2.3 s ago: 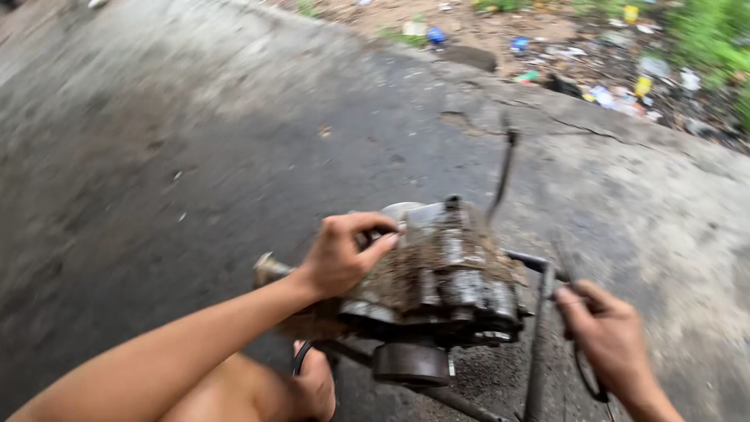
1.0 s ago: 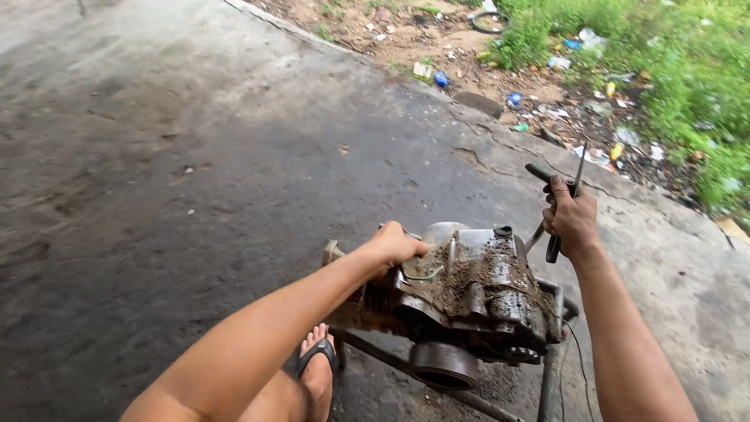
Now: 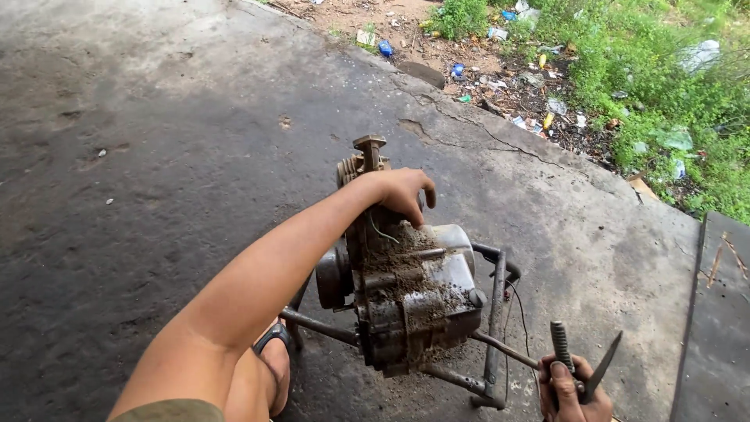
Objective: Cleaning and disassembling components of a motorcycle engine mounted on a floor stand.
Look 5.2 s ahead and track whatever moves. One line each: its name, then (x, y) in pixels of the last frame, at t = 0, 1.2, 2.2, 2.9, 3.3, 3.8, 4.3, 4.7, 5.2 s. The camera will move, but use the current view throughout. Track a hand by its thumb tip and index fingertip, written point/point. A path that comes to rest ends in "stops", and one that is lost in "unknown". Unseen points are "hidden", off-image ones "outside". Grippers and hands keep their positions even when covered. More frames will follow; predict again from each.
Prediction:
muddy motorcycle engine: (402, 279) (395, 274) (400, 277) (391, 274) (390, 277) (393, 273) (394, 272) (389, 273) (388, 272)
scissor blade with black loop handle: (586, 393) (508, 292) (454, 223) (441, 242) (451, 250) (455, 238) (464, 240) (436, 240) (425, 256)
left hand: (417, 229)/(429, 206) (428, 179)/(420, 177) (416, 185)/(409, 179) stops
right hand: (554, 365)/(546, 364) (481, 295)/(477, 289) (423, 230)/(424, 225) (399, 252)/(404, 246) (406, 256)/(411, 253) (417, 248)/(418, 245) (419, 250)/(422, 250) (387, 259)/(398, 256) (380, 266)/(388, 263)

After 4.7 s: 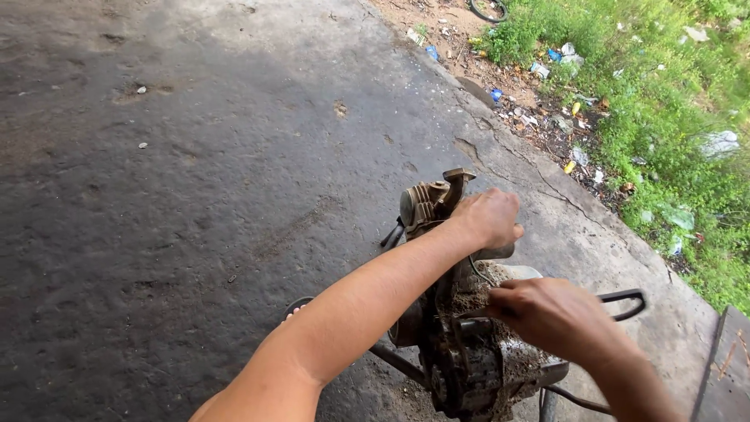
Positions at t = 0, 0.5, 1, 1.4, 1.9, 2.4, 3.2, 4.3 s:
muddy motorcycle engine: (471, 316) (467, 314) (469, 319) (467, 317) (466, 314) (466, 313) (463, 313) (489, 335)
scissor blade with black loop handle: (557, 307) (536, 319) (570, 314) (566, 319) (586, 327) outside outside outside
left hand: (521, 233)/(505, 218) (518, 232)/(506, 219) (517, 230)/(500, 219) (516, 231)/(501, 221) (516, 231)/(503, 217) (511, 229)/(497, 221) (509, 225)/(494, 209) (528, 269)/(521, 261)
right hand: (493, 310)/(501, 308) (479, 314)/(487, 313) (510, 306)/(523, 308) (514, 305)/(523, 308) (533, 308)/(546, 312) (574, 374)/(579, 384) (573, 403)/(569, 396) (546, 398)/(542, 401)

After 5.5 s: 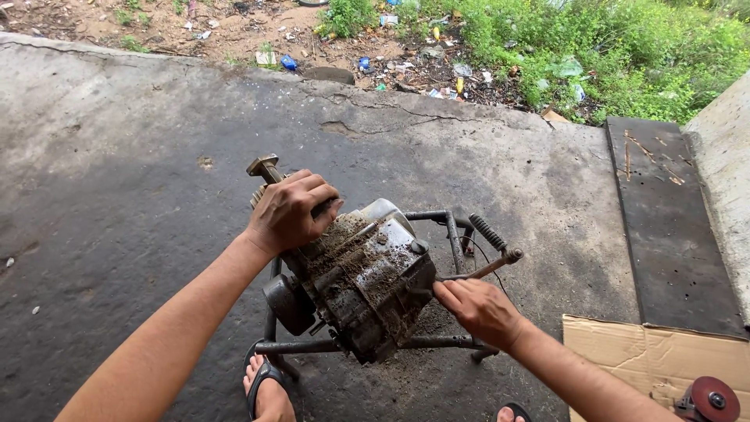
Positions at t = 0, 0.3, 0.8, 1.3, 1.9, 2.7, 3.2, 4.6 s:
right hand: (450, 294)/(438, 281) (445, 305)/(434, 295) (445, 297)/(434, 289) (432, 302)/(428, 299) (441, 309)/(433, 304) (434, 317)/(422, 308) (438, 298)/(426, 292) (449, 295)/(437, 292)

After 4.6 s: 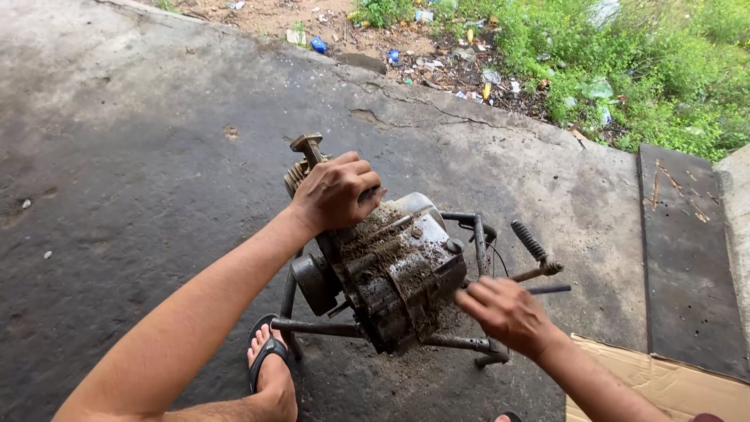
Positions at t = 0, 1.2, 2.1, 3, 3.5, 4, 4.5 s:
scissor blade with black loop handle: (502, 294) (488, 311) (502, 316) (507, 307) (509, 296) (499, 305) (498, 316)
right hand: (474, 296)/(462, 292) (456, 310)/(452, 310) (471, 320)/(470, 316) (474, 304)/(476, 310) (475, 297)/(475, 292) (468, 304)/(466, 301) (470, 313)/(468, 312)

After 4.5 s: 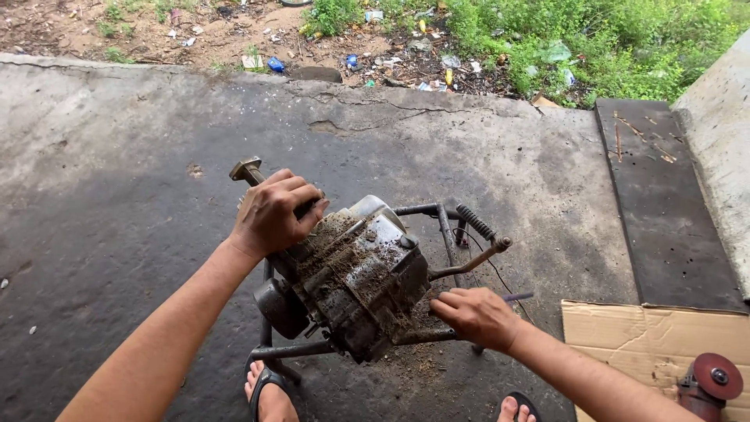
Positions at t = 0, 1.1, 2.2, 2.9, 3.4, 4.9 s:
scissor blade with black loop handle: (473, 305) (474, 288) (470, 286) (469, 286) (477, 294) (477, 327)
right hand: (446, 308)/(443, 306) (449, 291)/(438, 285) (440, 295)/(432, 290) (444, 280)/(440, 279) (449, 294)/(443, 288) (437, 319)/(436, 310)

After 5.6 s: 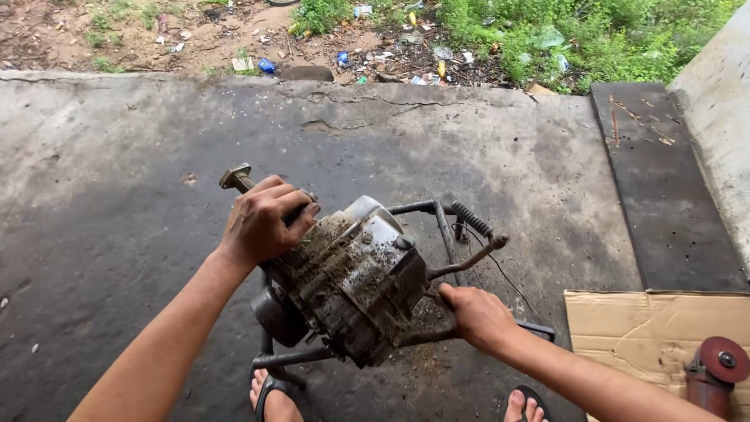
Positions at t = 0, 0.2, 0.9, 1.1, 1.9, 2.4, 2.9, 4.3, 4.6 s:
scissor blade with black loop handle: (486, 314) (480, 308) (474, 287) (475, 279) (476, 222) (471, 220) (462, 236) (471, 236) (470, 231)
left hand: (312, 207)/(306, 205) (311, 208)/(307, 204) (312, 208)/(306, 204) (313, 207)/(305, 204) (404, 236)/(399, 221) (422, 254)/(411, 244) (426, 261)/(422, 249) (438, 267)/(433, 268) (438, 238)/(468, 239)
right hand: (452, 305)/(451, 300) (446, 299)/(454, 297) (446, 294)/(436, 281) (446, 290)/(441, 284) (480, 232)/(453, 225) (452, 237)/(430, 222) (451, 243)/(457, 238) (456, 255)/(453, 254) (453, 246)/(445, 239)

